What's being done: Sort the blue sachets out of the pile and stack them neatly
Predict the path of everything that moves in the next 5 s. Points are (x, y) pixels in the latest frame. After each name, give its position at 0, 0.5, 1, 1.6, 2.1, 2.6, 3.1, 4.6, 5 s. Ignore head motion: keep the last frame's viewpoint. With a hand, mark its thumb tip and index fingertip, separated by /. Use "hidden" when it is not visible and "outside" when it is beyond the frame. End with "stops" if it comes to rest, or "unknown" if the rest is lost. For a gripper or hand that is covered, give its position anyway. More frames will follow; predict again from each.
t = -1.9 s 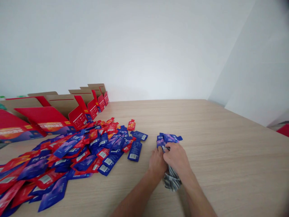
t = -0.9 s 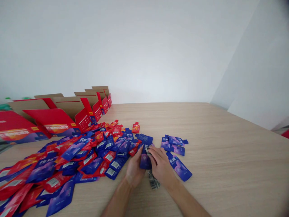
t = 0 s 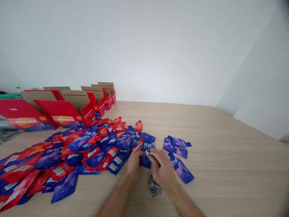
striped gray cloth: (154, 184) (152, 180) (158, 178) (155, 187) (159, 193) (181, 193) (194, 199) (160, 176) (157, 192)
blue sachet: (146, 154) (149, 155) (155, 154) (155, 156) (151, 151) (143, 147) stops
blue sachet: (182, 169) (182, 169) (182, 169) (182, 169) (182, 169) (178, 167) (174, 165) (152, 159) (147, 153)
left hand: (144, 152)/(142, 142) (146, 150)/(149, 149) (146, 149)/(148, 145) (145, 151)/(148, 146) (145, 147)/(144, 139) (162, 161)/(166, 159) (181, 173)/(176, 170) (148, 147)/(154, 148) (145, 155)/(143, 144)
right hand: (153, 158)/(149, 155) (154, 157)/(150, 152) (156, 157)/(151, 151) (153, 159)/(147, 155) (154, 163)/(149, 162) (174, 158)/(169, 156) (187, 163)/(182, 159) (160, 149)/(157, 144) (152, 162)/(146, 159)

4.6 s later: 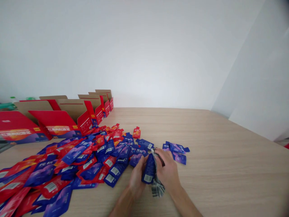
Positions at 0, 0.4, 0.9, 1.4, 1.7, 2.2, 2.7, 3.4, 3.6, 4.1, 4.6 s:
striped gray cloth: (158, 186) (155, 204) (151, 186) (149, 188) (154, 197) (163, 176) (157, 200) (161, 198) (164, 198) (178, 189) (179, 186)
blue sachet: (149, 168) (145, 162) (145, 159) (147, 155) (145, 157) (150, 160) (148, 166) (143, 158) (143, 157) (140, 156) (140, 156)
left hand: (145, 155)/(152, 155) (143, 163)/(140, 152) (145, 162)/(142, 150) (142, 157)/(144, 154) (141, 157)/(141, 152) (141, 155)/(147, 154) (141, 155)/(147, 155) (142, 159)/(144, 150) (144, 161)/(145, 154) (165, 156)/(167, 153) (169, 158)/(167, 152)
right hand: (157, 157)/(154, 152) (149, 171)/(143, 169) (155, 164)/(152, 159) (148, 170)/(144, 162) (149, 171)/(145, 163) (148, 175)/(141, 172) (151, 170)/(145, 167) (154, 168)/(150, 164) (157, 166)/(153, 164) (174, 160)/(171, 157) (176, 158)/(173, 156)

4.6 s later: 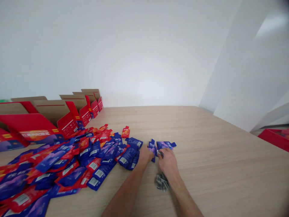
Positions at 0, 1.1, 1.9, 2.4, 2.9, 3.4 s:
striped gray cloth: (162, 181) (143, 196) (141, 187) stops
blue sachet: (152, 150) (137, 157) (132, 160) (134, 161) (137, 163) (138, 166)
left hand: (155, 155)/(154, 150) (131, 156)/(135, 153) (130, 159)/(128, 150) unknown
right hand: (161, 154)/(158, 153) (137, 168)/(130, 166) (141, 162)/(139, 158) (138, 165)/(134, 160) (138, 166)/(132, 162) (141, 162)/(137, 157)

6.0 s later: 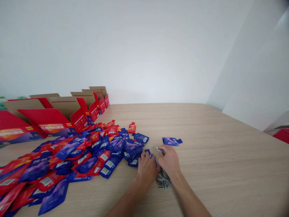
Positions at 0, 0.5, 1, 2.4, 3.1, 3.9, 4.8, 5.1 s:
striped gray cloth: (163, 178) (160, 179) (148, 187) (144, 181) (148, 179) (148, 193) (164, 178) (172, 173)
blue sachet: (149, 157) (141, 159) (140, 155) (139, 158) (142, 161) (141, 155) (135, 148) (135, 148)
left hand: (159, 164)/(155, 159) (141, 157)/(144, 150) (137, 153)/(138, 145) (140, 157)/(139, 149) (140, 155)/(138, 147) (138, 167)/(140, 145) (156, 147)/(161, 141) (171, 148)/(173, 141)
right hand: (162, 152)/(159, 150) (157, 153)/(154, 151) (143, 163)/(137, 158) (144, 160)/(142, 154) (146, 157)/(142, 153) (141, 167)/(135, 166) (164, 153)/(160, 153) (173, 149)/(169, 147)

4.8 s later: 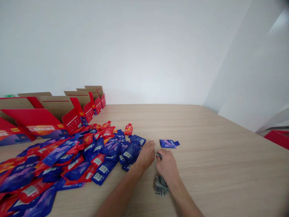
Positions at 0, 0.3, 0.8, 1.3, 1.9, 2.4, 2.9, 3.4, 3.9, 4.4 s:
striped gray cloth: (161, 183) (169, 175) (164, 177) (140, 199) (142, 184) (139, 193) (134, 188) (131, 194) (136, 194) (131, 194)
blue sachet: (168, 143) (171, 144) (160, 148) (138, 154) (142, 163) (141, 154) (136, 162) (136, 156) (139, 157) (137, 158)
left hand: (153, 150)/(158, 144) (168, 151)/(170, 143) (157, 153)/(158, 152) (136, 168)/(137, 149) (140, 178)/(144, 151) (136, 171)/(136, 149) (135, 158)/(134, 150) (130, 154)/(133, 148) (133, 154)/(138, 151) (133, 156)/(135, 150)
right hand: (161, 156)/(156, 156) (170, 152)/(166, 150) (164, 153)/(160, 151) (140, 168)/(135, 165) (148, 158)/(143, 154) (139, 168)/(132, 165) (141, 164)/(137, 159) (135, 171)/(129, 167) (139, 167)/(132, 163) (135, 171)/(128, 165)

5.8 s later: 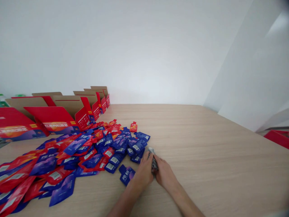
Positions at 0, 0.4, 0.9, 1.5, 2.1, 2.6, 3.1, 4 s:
striped gray cloth: (154, 163) (196, 166) (243, 171) (233, 168) (224, 178) (224, 178) (224, 178) hidden
left hand: (152, 174)/(154, 154) (181, 174)/(184, 157) (224, 181)/(222, 162) (216, 180)/(212, 165) (144, 160)/(144, 147) (126, 159)/(129, 148) (111, 149)/(114, 143) (88, 137)/(83, 135)
right hand: (158, 171)/(152, 155) (190, 174)/(182, 157) (236, 183)/(224, 164) (223, 174)/(219, 163) (149, 160)/(142, 153) (133, 158)/(131, 146) (129, 150)/(130, 143) (117, 135)/(120, 130)

